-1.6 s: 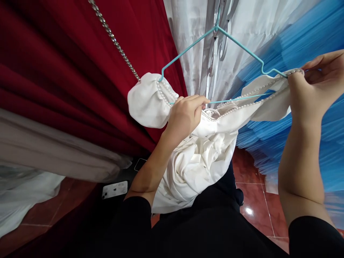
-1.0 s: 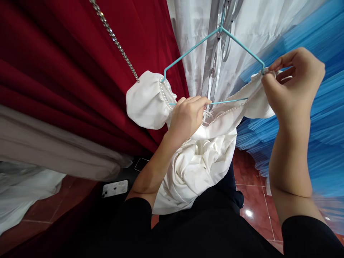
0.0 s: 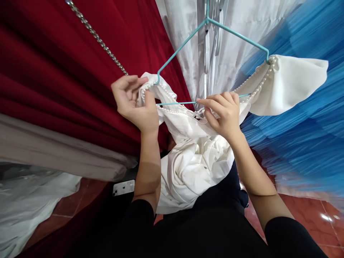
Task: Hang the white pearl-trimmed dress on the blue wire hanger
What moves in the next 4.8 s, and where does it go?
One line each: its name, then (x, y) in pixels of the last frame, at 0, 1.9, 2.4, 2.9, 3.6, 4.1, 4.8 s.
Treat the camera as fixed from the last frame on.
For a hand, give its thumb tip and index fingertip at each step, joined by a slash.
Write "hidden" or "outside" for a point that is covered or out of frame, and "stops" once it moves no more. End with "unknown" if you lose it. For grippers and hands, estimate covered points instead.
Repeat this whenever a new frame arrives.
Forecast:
white pearl-trimmed dress: (198, 147) (201, 148) (198, 153) (197, 154) (191, 156) (194, 156) (201, 150)
blue wire hanger: (209, 61) (208, 61) (211, 60) (214, 60) (216, 60) (218, 60) (212, 62)
left hand: (144, 86)/(135, 76) (189, 107)/(197, 107) (191, 107)/(198, 106) (186, 122)/(189, 113) (130, 92)/(125, 76) (155, 84)/(157, 67) (200, 105)/(211, 104)
right hand: (206, 106)/(195, 101) (294, 62)/(298, 48) (234, 116)/(231, 114) (218, 100)/(213, 98) (219, 105)/(216, 105) (218, 106)/(213, 104) (283, 95)/(295, 82)

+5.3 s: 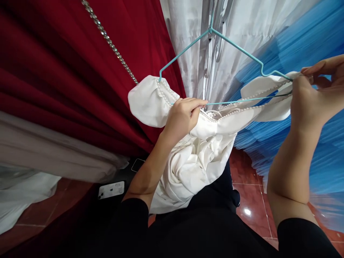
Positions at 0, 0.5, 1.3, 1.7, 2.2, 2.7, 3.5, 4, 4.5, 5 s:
white pearl-trimmed dress: (200, 149) (201, 147) (201, 151) (196, 148) (195, 146) (199, 154) (198, 150) (197, 149) (197, 153) (196, 157)
left hand: (198, 106)/(210, 105) (200, 106)/(211, 106) (204, 110)/(210, 107) (171, 91)/(159, 74) (121, 86)/(127, 75) (191, 113)/(201, 112) (194, 107)/(200, 107) (189, 105)/(195, 105) (196, 108)/(204, 106) (178, 129)/(180, 127)
right hand: (300, 79)/(303, 74) (280, 77)/(283, 70) (208, 110)/(205, 101) (206, 107)/(200, 104) (213, 107)/(204, 105) (211, 108)/(202, 106) (270, 84)/(267, 71) (269, 100)/(269, 94) (218, 110)/(216, 104) (220, 103)/(215, 104)

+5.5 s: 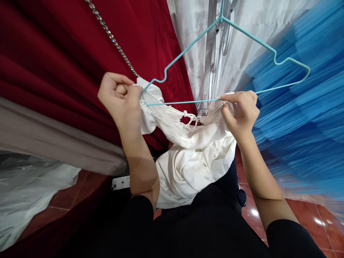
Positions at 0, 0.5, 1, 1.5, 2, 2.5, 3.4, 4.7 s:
white pearl-trimmed dress: (195, 152) (200, 151) (202, 151) (204, 154) (205, 147) (207, 146) (203, 145) (199, 146)
blue wire hanger: (223, 60) (224, 59) (223, 60) (223, 61) (222, 61) (216, 60) stops
left hand: (134, 91)/(129, 85) (158, 75)/(157, 64) (178, 74)/(180, 73) (211, 104)/(218, 106) (207, 103)/(216, 106) (205, 103)/(215, 105) (201, 102)/(210, 104) (170, 92)/(157, 61)
right hand: (227, 102)/(222, 102) (225, 103)/(219, 102) (224, 105)/(219, 103) (223, 109)/(225, 110) (300, 100)/(311, 98) (318, 79)/(325, 69) (264, 66)/(269, 63) (210, 103)/(202, 98)

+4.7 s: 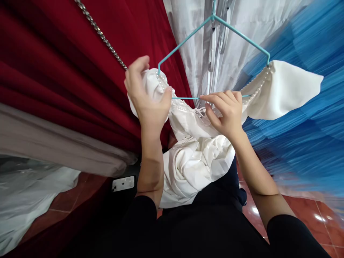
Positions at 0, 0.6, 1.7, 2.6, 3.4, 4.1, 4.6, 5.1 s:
white pearl-trimmed dress: (198, 145) (197, 145) (203, 149) (201, 146) (200, 151) (198, 153) (196, 151) (198, 150)
left hand: (167, 92)/(153, 61) (135, 89)/(130, 86) (201, 102)/(208, 100) (190, 100)/(198, 101) (197, 102)/(205, 101) (145, 112)/(140, 108) (141, 83)/(146, 75) (133, 90)/(138, 81)
right hand: (208, 102)/(200, 98) (211, 104)/(200, 100) (241, 82)/(241, 69) (318, 47)/(307, 42) (217, 108)/(214, 105) (223, 102)/(223, 106) stops

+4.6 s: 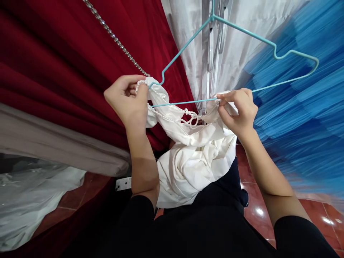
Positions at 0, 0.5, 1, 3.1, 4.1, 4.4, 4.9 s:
white pearl-trimmed dress: (195, 152) (196, 151) (197, 150) (204, 146) (197, 144) (196, 142) (200, 152)
blue wire hanger: (218, 59) (217, 58) (218, 58) (211, 58) (215, 56) (215, 56) (211, 58)
left hand: (141, 85)/(145, 76) (132, 92)/(137, 83) (161, 76)/(163, 72) (196, 104)/(210, 100) (158, 87)/(159, 76) (128, 84)/(139, 79) (198, 121)/(203, 128)
right hand: (222, 103)/(222, 107) (222, 103)/(221, 108) (221, 104)/(218, 108) (268, 61)/(269, 43) (205, 104)/(196, 101) stops

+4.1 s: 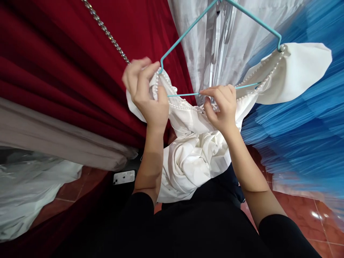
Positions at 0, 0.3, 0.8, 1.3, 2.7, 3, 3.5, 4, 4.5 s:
white pearl-trimmed dress: (198, 142) (196, 139) (200, 150) (200, 148) (201, 142) (198, 147) (199, 147) (194, 147) (195, 148)
blue wire hanger: (220, 47) (221, 47) (216, 49) (216, 50) (208, 52) (215, 51) (219, 48) (221, 49) (222, 48)
left hand: (157, 80)/(159, 67) (125, 75)/(137, 70) (199, 118)/(204, 125) (193, 102)/(201, 95) (189, 102)/(197, 99) (191, 102)/(201, 98) (190, 104)/(200, 97) (138, 101)/(136, 103) (143, 69)/(141, 64)
right hand: (207, 100)/(198, 96) (207, 103)/(199, 97) (208, 101)/(199, 98) (209, 106)/(199, 97) (303, 58)/(304, 52) (256, 97)/(252, 94) (224, 99)/(214, 91) (222, 101)/(220, 101) (221, 103)/(218, 104)

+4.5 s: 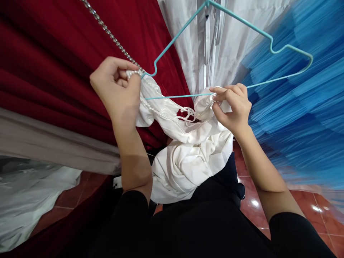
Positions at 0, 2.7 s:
white pearl-trimmed dress: (192, 147) (198, 140)
left hand: (138, 71)/(136, 67) (194, 97)/(206, 97)

